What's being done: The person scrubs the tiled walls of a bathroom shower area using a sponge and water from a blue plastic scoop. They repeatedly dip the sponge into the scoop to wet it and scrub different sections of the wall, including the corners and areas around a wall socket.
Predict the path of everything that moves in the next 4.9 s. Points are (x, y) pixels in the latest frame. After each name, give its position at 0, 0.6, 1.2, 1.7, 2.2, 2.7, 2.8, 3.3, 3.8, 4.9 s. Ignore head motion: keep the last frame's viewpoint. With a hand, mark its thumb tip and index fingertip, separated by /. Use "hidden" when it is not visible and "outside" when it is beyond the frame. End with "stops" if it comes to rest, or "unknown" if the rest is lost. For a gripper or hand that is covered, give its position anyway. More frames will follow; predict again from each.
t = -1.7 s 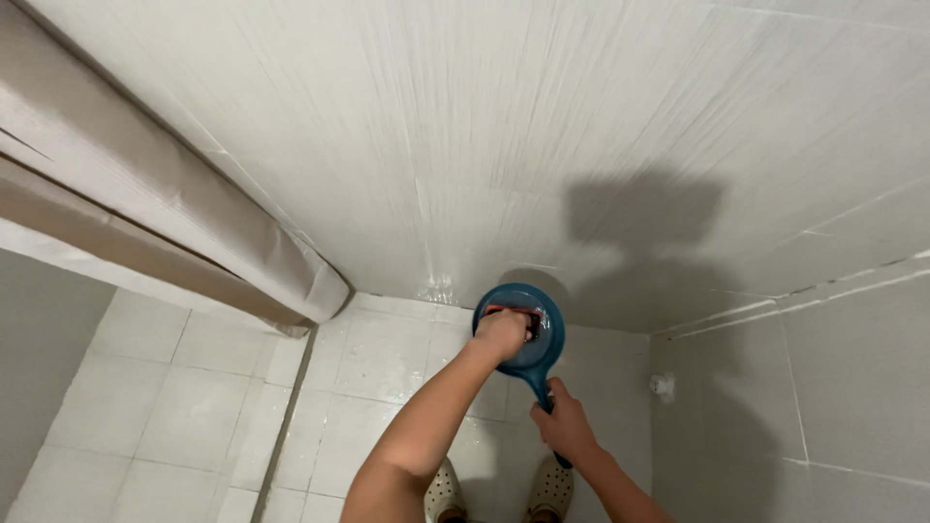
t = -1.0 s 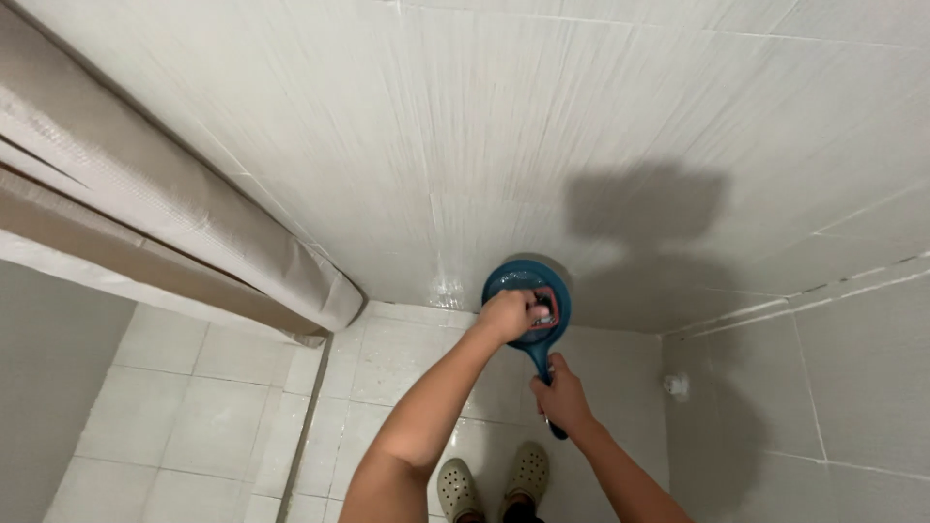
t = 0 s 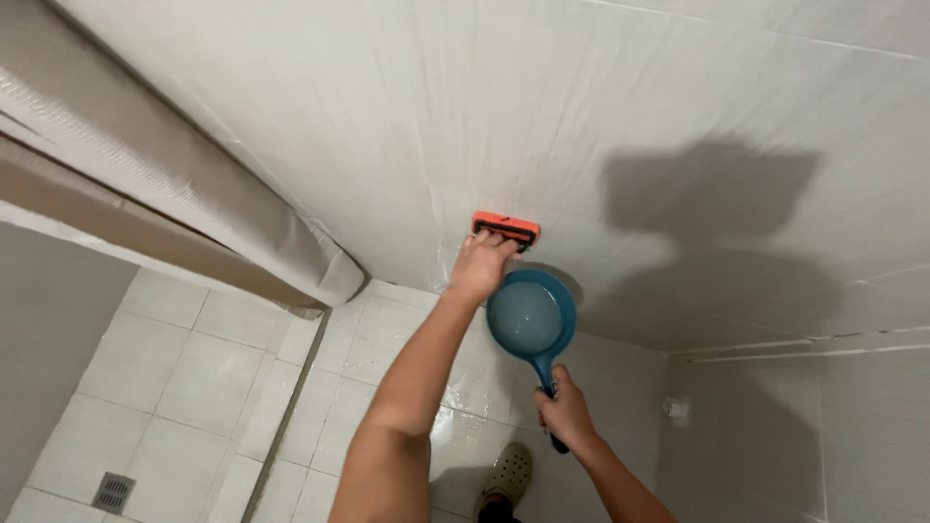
orange scrub sponge with black handle: (506, 230) (446, 215) (446, 238) (453, 261) (496, 254) (505, 235) (525, 247) (449, 257) (485, 312) (420, 354)
blue plastic water scoop: (532, 321) (506, 313) (506, 340) (502, 347) (504, 351) (520, 358) (522, 358) (528, 361) (508, 366) (400, 360)
left hand: (513, 256)/(515, 251) (456, 241)/(460, 234) (439, 267)/(459, 251) (449, 282)/(463, 279) (501, 279)/(511, 271) (505, 260)/(514, 254) (527, 273)/(541, 264) (461, 280)/(455, 279) (478, 327)/(480, 338) (419, 369)/(428, 353)
right hand: (537, 391)/(544, 388) (498, 381)/(505, 379) (493, 403)/(498, 404) (490, 409)/(495, 408) (493, 414)/(498, 412) (507, 422)/(514, 416) (511, 421)/(517, 417) (516, 423)/(522, 423) (499, 437)/(502, 433) (410, 446)/(428, 422)

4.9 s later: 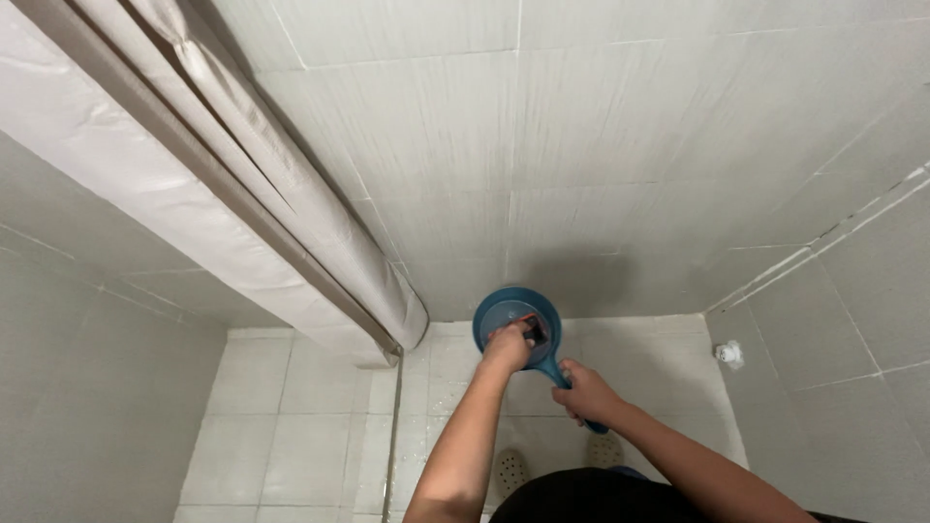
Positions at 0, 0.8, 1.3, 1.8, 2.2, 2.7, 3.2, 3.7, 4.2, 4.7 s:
orange scrub sponge with black handle: (527, 330) (515, 331) (525, 305) (490, 220) (489, 242) (476, 236) (454, 218) (399, 222) (394, 227) (384, 239)
blue plastic water scoop: (519, 331) (519, 327) (520, 306) (510, 278) (517, 286) (510, 292) (480, 284) (467, 285) (447, 283) (450, 291)
left hand: (532, 339)/(532, 329) (521, 335)/(517, 335) (529, 311)/(524, 309) (500, 241)/(502, 233) (493, 264)/(504, 250) (481, 258)/(488, 247) (458, 236)/(468, 225) (403, 241)/(413, 228) (393, 246)/(403, 234) (388, 266)/(396, 242)
right hand: (551, 391)/(555, 376) (558, 377)/(561, 370) (550, 354)/(554, 349) (524, 327)/(528, 325) (531, 333)/(535, 328) (524, 340)/(528, 336) (493, 331)/(498, 328) (481, 333)/(485, 330) (461, 330)/(466, 326) (464, 336)/(469, 331)

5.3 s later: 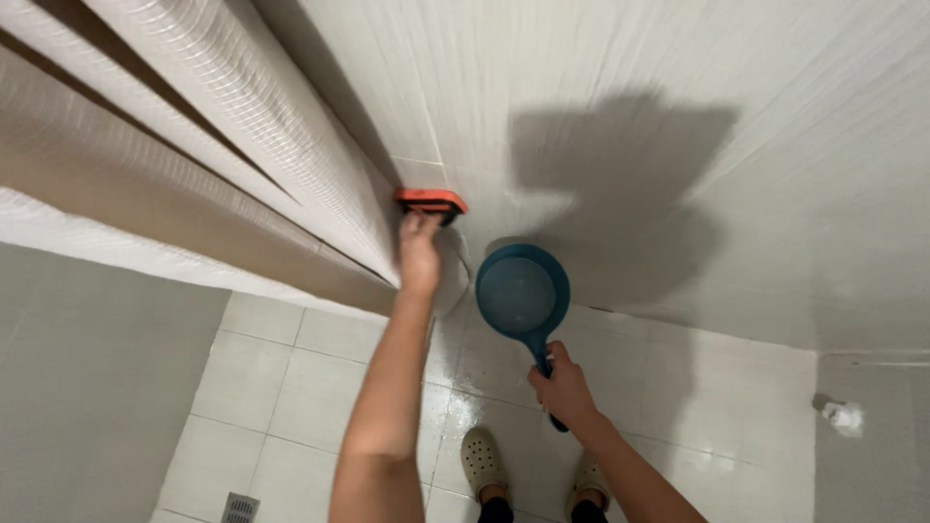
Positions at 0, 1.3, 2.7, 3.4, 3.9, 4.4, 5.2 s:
orange scrub sponge with black handle: (430, 203) (480, 234) (538, 253) (563, 266) (663, 393) (652, 421) (643, 415)
blue plastic water scoop: (523, 296) (550, 312) (598, 323) (618, 348) (643, 402) (679, 474) (644, 457)
left hand: (424, 241)/(439, 213) (477, 266)/(489, 246) (536, 275)/(545, 264) (569, 284)/(570, 277) (669, 409)/(652, 384) (661, 440)/(645, 415) (654, 447)/(625, 404)
right hand: (531, 369)/(538, 355) (545, 380)/(552, 374) (601, 393)/(606, 381) (626, 423)/(632, 400) (678, 495)/(674, 459) outside outside

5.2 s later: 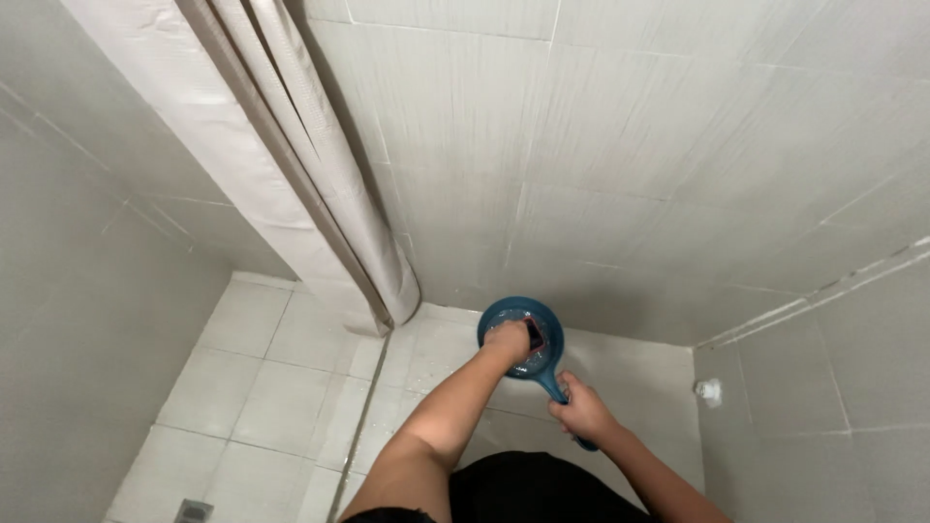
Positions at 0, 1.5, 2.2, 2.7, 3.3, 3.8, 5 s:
orange scrub sponge with black handle: (530, 334) (513, 343) (520, 346) (523, 320) (500, 260) (493, 278) (478, 266)
blue plastic water scoop: (522, 341) (510, 345) (527, 347) (515, 333) (517, 323) (525, 330) (501, 338)
left hand: (536, 351)/(520, 332) (512, 350)/(509, 344) (538, 356)/(533, 352) (526, 326)/(519, 323) (498, 278)/(507, 272) (491, 296)/(499, 290) (482, 278)/(485, 273)
right hand: (550, 405)/(554, 390) (538, 404)/(546, 403) (560, 397)/(570, 395) (536, 380)/(547, 380) (528, 367)/(536, 368) (531, 370)/(536, 372) (509, 375)/(513, 377)

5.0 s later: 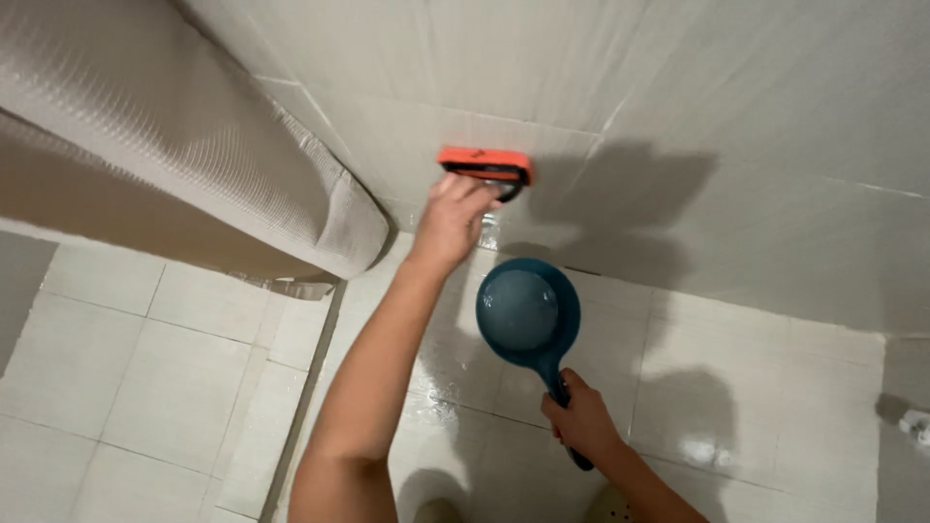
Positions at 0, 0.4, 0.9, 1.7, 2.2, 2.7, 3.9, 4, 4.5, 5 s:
orange scrub sponge with black handle: (485, 169) (451, 158) (411, 147) (363, 155) (296, 126) (374, 169) (506, 202) (504, 202) (548, 191) (564, 243)
blue plastic water scoop: (529, 317) (514, 295) (488, 285) (472, 293) (457, 277) (481, 274) (536, 293) (546, 303) (574, 290) (581, 310)
left hand: (494, 197)/(503, 188) (444, 185)/(460, 174) (403, 174)/(423, 159) (364, 174)/(378, 165) (293, 149)/(292, 138) (373, 189)/(368, 179) (513, 225)/(515, 217) (507, 222)/(512, 217) (551, 217)/(555, 211) (570, 263)/(567, 261)
right hand: (542, 398)/(551, 401) (529, 371)/(539, 374) (518, 351)/(527, 349) (506, 354)/(515, 350) (492, 332)/(500, 330) (514, 332)/(522, 328) (557, 356)/(566, 354) (565, 366)/(573, 362) (583, 358)/(592, 355) (600, 383)/(596, 368)

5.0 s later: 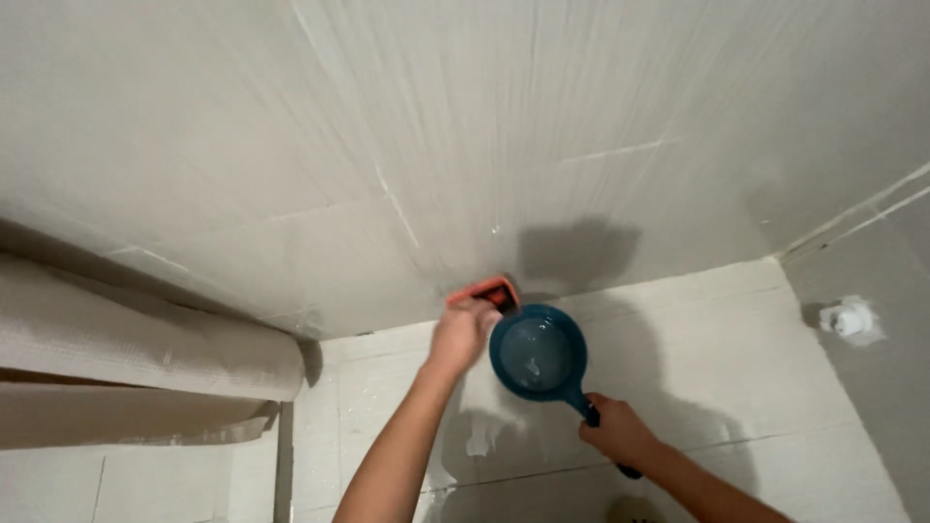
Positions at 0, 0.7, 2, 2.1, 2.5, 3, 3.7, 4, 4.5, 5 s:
orange scrub sponge with black handle: (487, 296) (526, 363) (453, 221) (456, 199) (530, 216) (529, 164) (525, 185) (600, 200) (570, 193) (593, 232)
blue plastic water scoop: (539, 356) (513, 367) (556, 343) (556, 341) (569, 322) (608, 332) (639, 340) (643, 336) (635, 374) (648, 369)
left hand: (498, 313)/(499, 312) (529, 369)/(523, 364) (459, 243)/(465, 240) (465, 225)/(466, 222) (549, 243)/(543, 242) (539, 193)/(540, 187) (530, 214)/(532, 211) (611, 228)/(614, 216) (578, 221)/(576, 215) (604, 259)/(601, 257)
right hand: (584, 426)/(578, 412) (556, 447)/(560, 429) (585, 421)/(587, 413) (582, 419)/(585, 411) (595, 408)/(597, 400) (619, 415)/(624, 406) (647, 424)/(648, 416) (645, 424)/(647, 415) (649, 458)/(653, 446) (661, 454)/(665, 442)

